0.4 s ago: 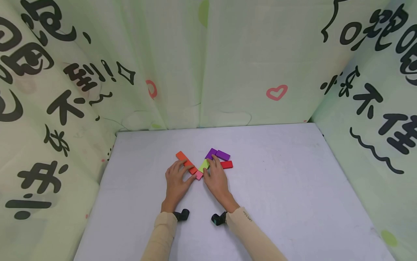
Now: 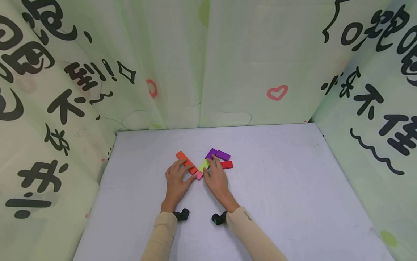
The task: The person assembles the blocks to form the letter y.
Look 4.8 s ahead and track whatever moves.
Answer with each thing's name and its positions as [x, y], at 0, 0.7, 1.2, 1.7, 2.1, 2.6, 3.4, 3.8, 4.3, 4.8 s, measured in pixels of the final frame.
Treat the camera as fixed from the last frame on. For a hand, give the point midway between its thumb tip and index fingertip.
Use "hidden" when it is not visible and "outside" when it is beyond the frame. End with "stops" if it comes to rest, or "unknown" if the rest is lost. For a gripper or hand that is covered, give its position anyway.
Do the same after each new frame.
right hand: [212, 163] [212, 163] [216, 159] [216, 160] [216, 161] [219, 155] [217, 156] stops

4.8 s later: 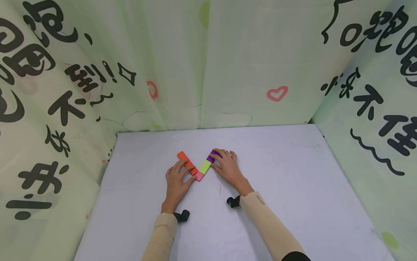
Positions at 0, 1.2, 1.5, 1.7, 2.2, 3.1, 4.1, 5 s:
left hand: [202, 171] [195, 165] [196, 165] [196, 164] [194, 160] stops
right hand: [216, 159] [221, 156] [223, 156] [224, 156] [221, 157] [205, 170] [215, 160] [215, 160]

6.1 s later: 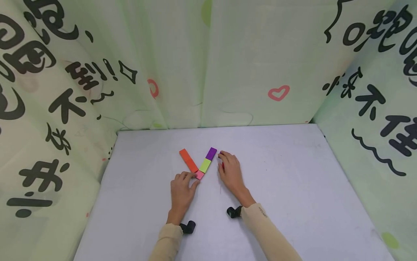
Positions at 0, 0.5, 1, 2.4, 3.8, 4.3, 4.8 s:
purple block: [224, 156] [222, 156] [223, 157] [214, 167] [203, 191] [200, 192] [194, 190]
left hand: [204, 177] [204, 177] [204, 177] [190, 163] stops
right hand: [224, 158] [226, 156] [226, 155] [216, 167] [204, 193] [204, 193] [198, 192]

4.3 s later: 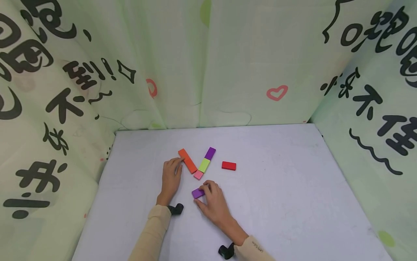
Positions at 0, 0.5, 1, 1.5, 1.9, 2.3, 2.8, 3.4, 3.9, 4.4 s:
purple block: [199, 192] [193, 189] [191, 186] stops
right hand: [203, 193] [197, 192] [195, 189] [195, 187] [195, 186] [195, 187] [197, 186] [204, 182] [213, 177] [227, 168]

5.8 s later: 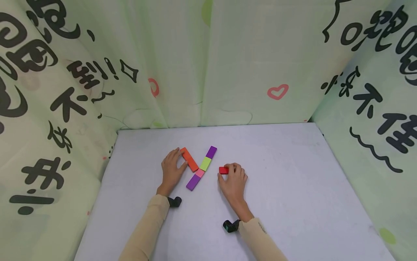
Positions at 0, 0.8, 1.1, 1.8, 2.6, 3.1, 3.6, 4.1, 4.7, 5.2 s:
red block: [225, 170] [218, 179] [214, 182] [201, 194] [191, 202] [190, 200] [185, 199] [184, 197] stops
right hand: [228, 169] [221, 179] [218, 182] [206, 193] [195, 201] [197, 201] [192, 202] [191, 199] stops

